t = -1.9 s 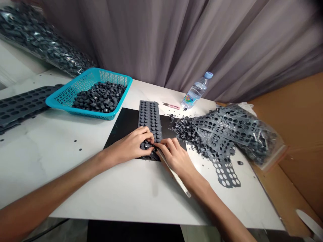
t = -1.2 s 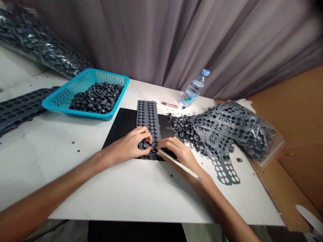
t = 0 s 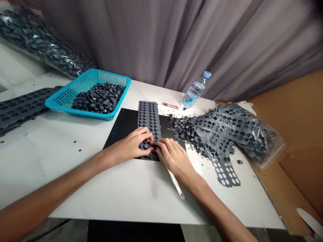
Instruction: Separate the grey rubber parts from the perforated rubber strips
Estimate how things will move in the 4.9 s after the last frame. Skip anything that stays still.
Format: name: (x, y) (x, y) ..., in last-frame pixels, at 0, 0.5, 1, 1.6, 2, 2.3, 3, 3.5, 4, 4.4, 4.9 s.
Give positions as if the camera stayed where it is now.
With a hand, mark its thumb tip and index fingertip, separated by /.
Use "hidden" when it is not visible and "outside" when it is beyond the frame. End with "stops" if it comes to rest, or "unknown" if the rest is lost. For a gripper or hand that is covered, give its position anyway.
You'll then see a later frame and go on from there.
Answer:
grey studded rubber strip: (149, 128) (149, 128) (149, 128) (150, 128) (149, 129) (150, 129) (151, 128) (150, 129) (149, 129) (150, 129) (152, 137)
long metal tweezers: (171, 174) (181, 164) (178, 169) (173, 173) (180, 167) (180, 169) (195, 151) (181, 167) (177, 174) (185, 159) (189, 159)
left hand: (153, 147)/(152, 145) (152, 148)/(152, 147) (152, 148)/(152, 147) (153, 149)/(151, 146) (152, 146)/(151, 145) (153, 148)/(152, 146) (154, 149)/(151, 147) (153, 148)/(152, 147) (153, 148)/(152, 146) (154, 149)/(152, 148) (159, 149)/(157, 150)
right hand: (157, 150)/(154, 144) (163, 151)/(161, 148) (158, 152)/(157, 148) (160, 149)/(157, 142) (161, 155)/(160, 151) (159, 154)/(159, 150) (184, 134)/(183, 129) (159, 154)/(158, 150) (158, 153)/(156, 146) (177, 138)/(176, 131) (173, 143)/(172, 146)

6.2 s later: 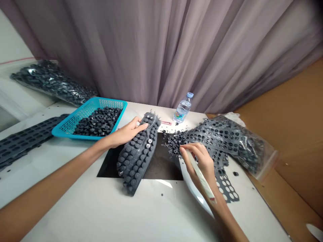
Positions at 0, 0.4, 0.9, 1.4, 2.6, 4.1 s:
grey studded rubber strip: (139, 151) (133, 149) (137, 146) (139, 144) stops
long metal tweezers: (200, 176) (195, 176) (182, 177) (170, 187) (166, 199) (166, 194)
left hand: (148, 123)/(143, 126) (138, 121)/(136, 119) (142, 133)/(142, 126) (146, 170)/(145, 163) (148, 168)/(144, 162) (150, 169)/(144, 162)
right hand: (183, 150)/(181, 149) (177, 155)/(172, 150) (165, 162)/(166, 165) (152, 173)/(151, 172) (154, 172)/(149, 165) (154, 167)/(154, 161)

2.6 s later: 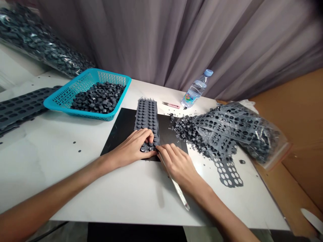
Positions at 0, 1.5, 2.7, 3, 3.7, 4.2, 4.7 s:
long metal tweezers: (174, 182) (175, 177) (182, 175) (180, 179) (184, 176) (181, 178) (179, 176)
right hand: (161, 155)/(156, 147) (162, 150)/(162, 144) (161, 156)/(160, 154) (159, 157)/(157, 151) (162, 159)/(162, 156) (161, 155)/(159, 152) (166, 148)/(163, 141)

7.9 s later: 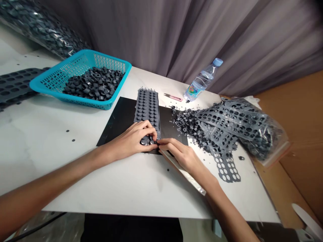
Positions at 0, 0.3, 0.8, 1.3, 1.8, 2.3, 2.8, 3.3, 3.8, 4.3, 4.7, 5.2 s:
long metal tweezers: (183, 171) (181, 174) (191, 163) (185, 168) (179, 174) (178, 176) (187, 169) (185, 169) (178, 176) (188, 168) (185, 171) (181, 175)
right hand: (164, 150)/(159, 149) (163, 151)/(158, 150) (168, 146)/(167, 147) (166, 150)/(161, 150) (162, 151)/(157, 142) (164, 150)/(157, 143) (166, 149)/(162, 144) (165, 149)/(162, 148) (163, 149)/(159, 143) (165, 147)/(164, 143) (164, 149)/(163, 149) (163, 149)/(159, 141)

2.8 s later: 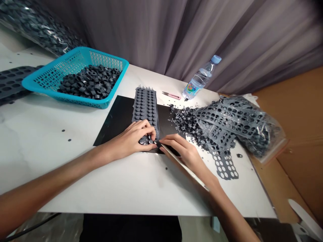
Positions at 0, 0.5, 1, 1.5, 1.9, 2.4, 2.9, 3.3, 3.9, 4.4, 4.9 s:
long metal tweezers: (185, 167) (183, 168) (176, 174) (186, 166) (183, 169) (179, 174) (184, 169) (182, 170) (179, 169) (176, 173) (194, 158)
right hand: (164, 148)/(160, 142) (163, 148)/(160, 147) (161, 148)/(157, 142) (163, 146)/(162, 141) (162, 148)/(161, 147) (161, 147)/(157, 140) (163, 146)/(162, 138) (160, 149)/(161, 148) (162, 146)/(159, 142) (160, 147)/(157, 140) (182, 132)/(181, 126)

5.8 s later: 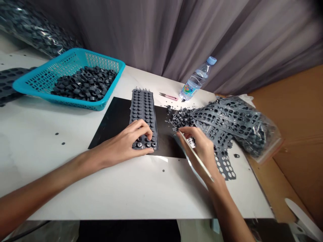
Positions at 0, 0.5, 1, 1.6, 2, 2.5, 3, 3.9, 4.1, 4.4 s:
long metal tweezers: (196, 156) (176, 171) (173, 174) (166, 175) (183, 164) (177, 172) (171, 176) (175, 173) (173, 178) (165, 177)
right hand: (181, 135)/(178, 132) (157, 154)/(150, 150) (153, 153)/(149, 143) (155, 147)/(151, 136) (164, 145)/(162, 141) (156, 152)/(153, 150) (154, 152)/(149, 143) (157, 151)/(153, 146) (155, 152)/(150, 145) (153, 149)/(150, 142)

